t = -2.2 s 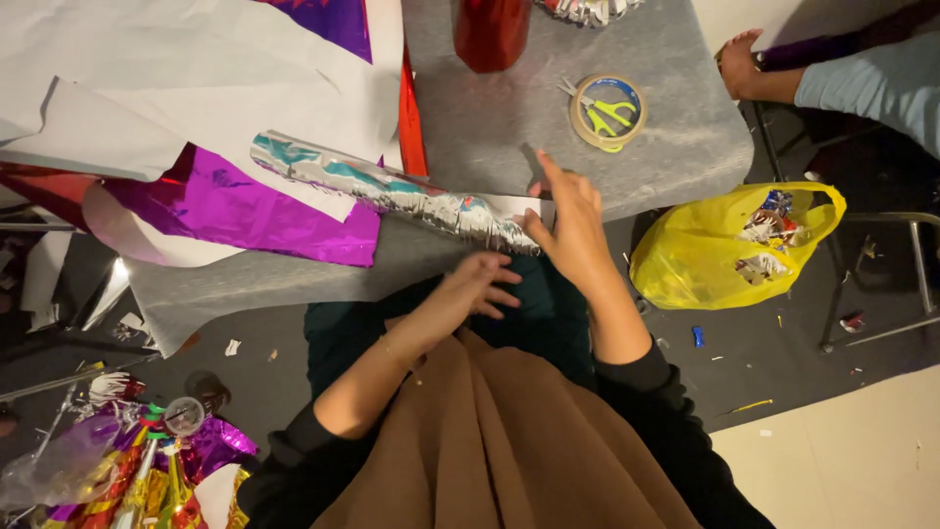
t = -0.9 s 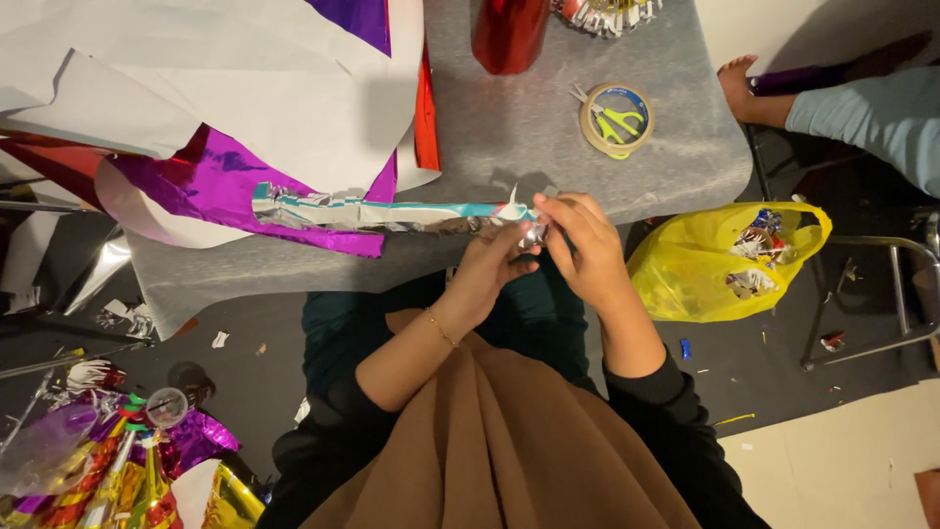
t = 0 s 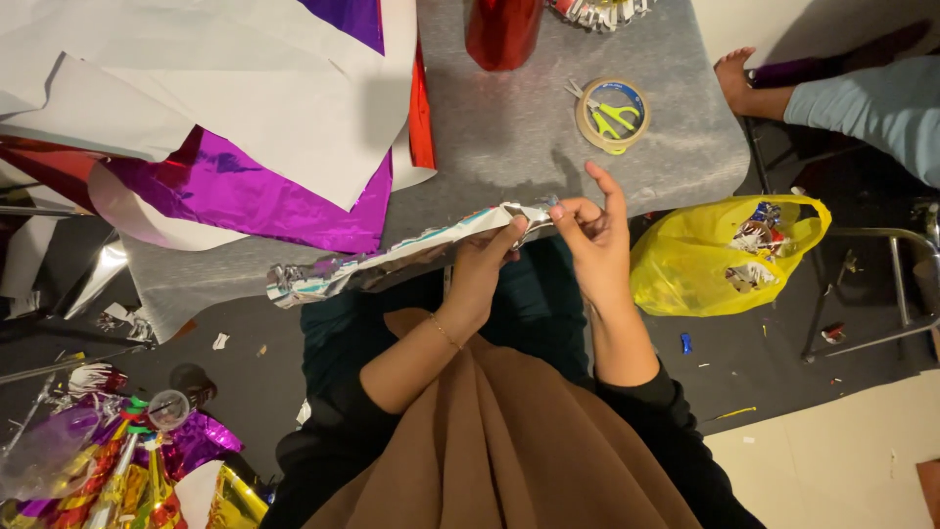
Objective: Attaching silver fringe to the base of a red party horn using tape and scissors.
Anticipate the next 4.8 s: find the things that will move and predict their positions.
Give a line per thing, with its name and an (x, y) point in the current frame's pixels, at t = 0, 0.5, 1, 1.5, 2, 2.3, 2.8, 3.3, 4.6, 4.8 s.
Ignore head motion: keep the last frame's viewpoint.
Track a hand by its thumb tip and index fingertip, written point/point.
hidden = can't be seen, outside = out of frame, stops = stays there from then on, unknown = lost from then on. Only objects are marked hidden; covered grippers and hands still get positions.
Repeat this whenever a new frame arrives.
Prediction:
silver and teal foil fringe strip: (414, 253) (434, 243) (416, 236) (411, 234) (431, 246) (462, 278) (479, 264) (501, 253) (513, 258) (514, 258)
left hand: (530, 218)/(521, 237) (472, 232)/(472, 207) (461, 210)/(476, 229) (476, 223)/(461, 212) (514, 282)/(519, 269) (530, 231)/(525, 224) (533, 233)/(528, 236) (531, 230)/(519, 238) (533, 245)/(531, 249) (532, 246)/(531, 247)
right hand: (555, 208)/(591, 163) (574, 208)/(615, 156) (582, 206)/(621, 153) (579, 209)/(607, 160) (562, 207)/(593, 152) (564, 206)/(596, 141) (566, 203)/(595, 129) (565, 240)/(557, 238) (554, 234)/(575, 236) (551, 236)/(579, 236)

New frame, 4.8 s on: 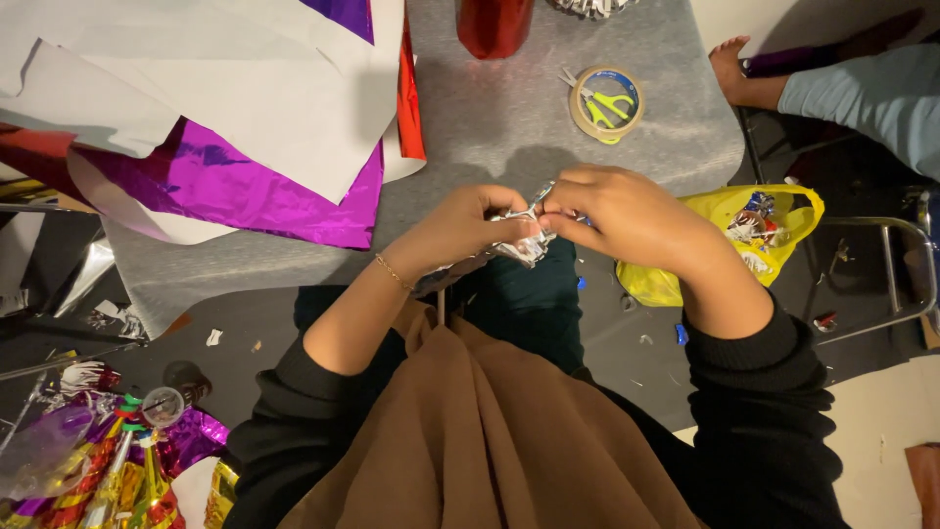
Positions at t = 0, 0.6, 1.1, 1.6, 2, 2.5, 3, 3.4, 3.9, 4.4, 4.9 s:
silver and teal foil fringe strip: (511, 248) (517, 243) (517, 240) (520, 237) (516, 235) (517, 230) (471, 193) (483, 126) (434, 164) (438, 191) (441, 183)
left hand: (530, 236)/(528, 238) (534, 226)/(527, 224) (519, 231)/(516, 218) (521, 225)/(517, 222) (515, 226)/(508, 224) (516, 226)/(508, 206) (503, 263)/(504, 233) (405, 159)/(397, 104) (438, 192)/(409, 130) (329, 196)/(286, 173) (338, 210)/(307, 176)
right hand: (549, 226)/(577, 226) (543, 215)/(571, 210) (599, 185)/(611, 164) (550, 212)/(557, 210) (580, 184)/(589, 171) (566, 183)/(565, 188) (530, 130)/(535, 115) (640, 79)/(642, 68) (522, 134)/(524, 99) (490, 177)/(496, 153) (570, 165)/(583, 155)

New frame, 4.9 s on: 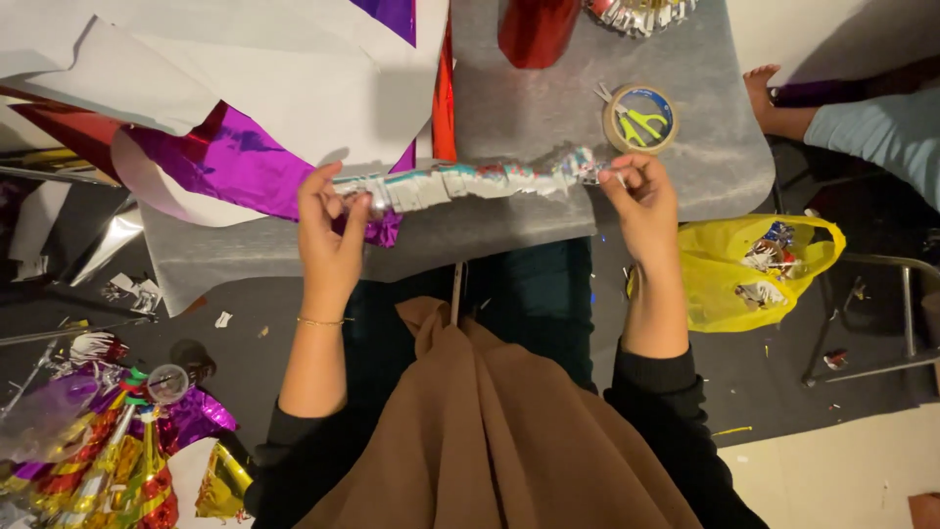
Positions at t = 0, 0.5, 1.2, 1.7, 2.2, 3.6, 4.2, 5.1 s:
silver and teal foil fringe strip: (470, 181) (443, 175) (449, 188) (464, 181) (458, 187) (453, 199) stops
left hand: (367, 199)/(341, 164) (339, 189)/(327, 154) (458, 204)/(448, 163) (461, 192)/(438, 157) (454, 193)/(445, 166) (471, 231)/(461, 185) (481, 243)/(469, 186) (513, 265)/(506, 195)
right hand: (600, 173)/(614, 164) (543, 182)/(535, 154) (458, 212)/(458, 165) (497, 197)/(522, 163) (484, 205)/(493, 164) (451, 237)/(448, 198) (494, 253)/(501, 201) (500, 253)/(516, 209)

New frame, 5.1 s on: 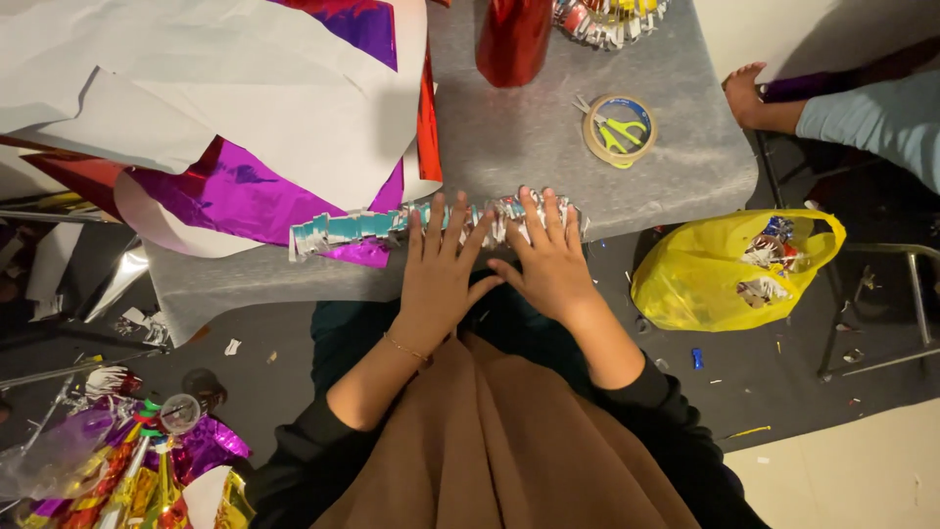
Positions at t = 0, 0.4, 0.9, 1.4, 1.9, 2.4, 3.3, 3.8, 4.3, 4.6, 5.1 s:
silver and teal foil fringe strip: (433, 225) (422, 222) (415, 226) (425, 224) (425, 215) (411, 200) (411, 200) (411, 200) (451, 225) (407, 253) (328, 233)
red foil party horn: (514, 37) (514, 37) (514, 37) (514, 37) (514, 37) (514, 37) (510, 28) (510, 93) stops
left hand: (504, 277)/(491, 210) (493, 285)/(473, 216) (505, 278)/(491, 226) (402, 233)/(374, 185) (394, 233)/(348, 179) (350, 255)/(302, 216) (340, 230)/(313, 190) (334, 278)/(274, 242) (351, 273)/(307, 244) (294, 257)/(286, 248) (255, 264)/(210, 223)
right hand: (491, 266)/(504, 223) (522, 227)/(544, 161) (506, 233)/(506, 188) (506, 211)/(513, 157) (461, 249)/(461, 195) (553, 86)/(575, 37) (503, 64)/(533, 7) (574, 147)/(590, 105) (575, 220)/(584, 169) (529, 220)/(510, 172) (449, 198)/(450, 167)

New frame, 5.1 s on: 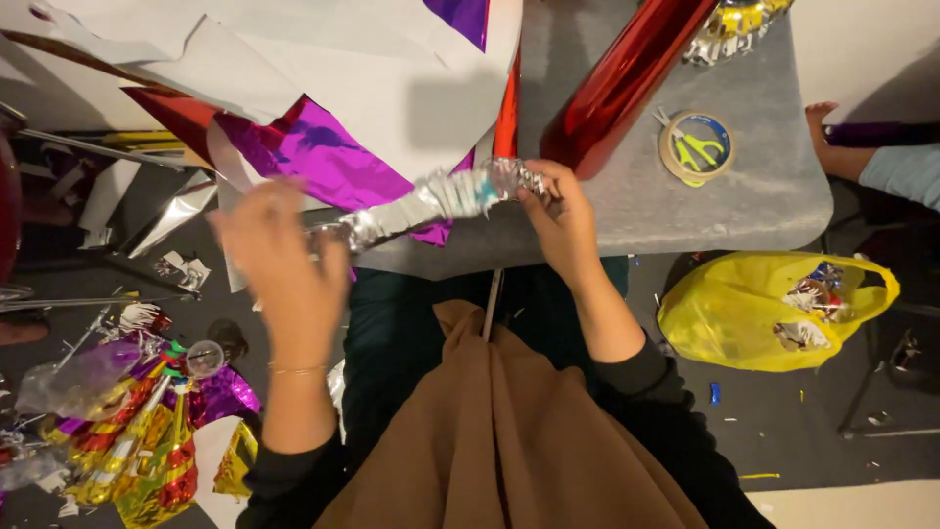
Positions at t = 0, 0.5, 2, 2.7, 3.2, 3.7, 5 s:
silver and teal foil fringe strip: (423, 203) (410, 216) (417, 212) (417, 212) (413, 213) (408, 215) (486, 137)
left hand: (330, 225)/(302, 179) (482, 235)/(468, 197) (504, 239)/(489, 187) (502, 243)/(483, 188) (492, 248)/(490, 210) (482, 242)/(486, 207) (471, 175)/(480, 135)
right hand: (517, 191)/(524, 161) (511, 229)/(540, 160) (518, 229)/(535, 162) (507, 235)/(523, 171) (514, 238)/(521, 169) (504, 248)/(507, 192) (615, 204)/(587, 164)

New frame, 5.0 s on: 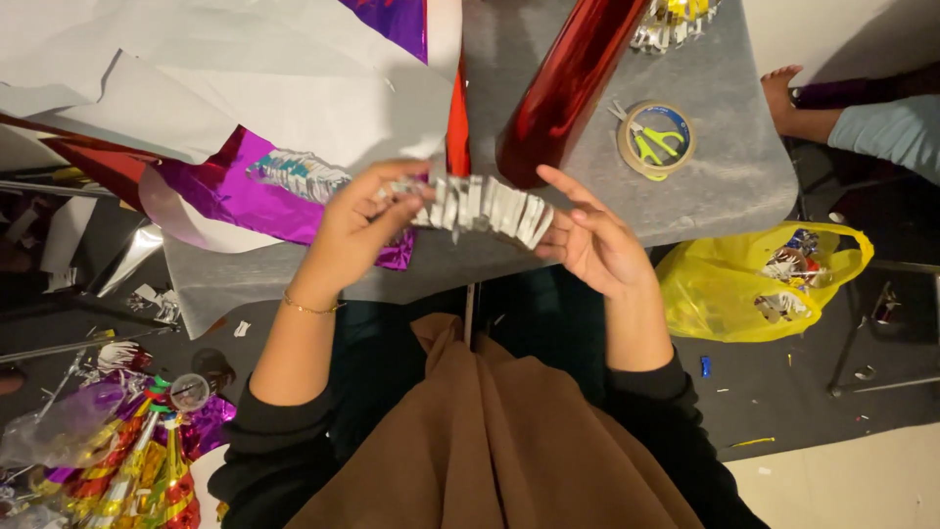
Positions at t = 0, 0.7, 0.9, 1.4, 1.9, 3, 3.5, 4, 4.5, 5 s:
silver and teal foil fringe strip: (411, 193) (475, 89) (493, 100) (504, 103) (504, 109) (479, 145) (478, 147) (479, 140) (485, 141) (531, 196)
red foil party horn: (568, 88) (568, 88) (568, 88) (568, 88) (568, 88) (568, 88) (568, 88) (568, 88) (568, 88) (545, 82)
left hand: (420, 205)/(425, 162) (486, 62)/(488, 32) (506, 57)/(509, 45) (366, 201)/(344, 212) (459, 221)/(441, 235) (559, 271)/(563, 242) (515, 239)/(502, 212) (518, 226)/(515, 214) (536, 197)/(484, 125) (553, 188)/(482, 73)
right hand: (577, 214)/(546, 173) (588, 72)/(582, 51) (593, 82)/(594, 77) (605, 132)/(621, 145) (585, 175)/(595, 184) (527, 225)/(544, 199) (557, 214)/(539, 198) (553, 216)/(539, 201) (572, 184)/(577, 162) (552, 181)/(564, 151)

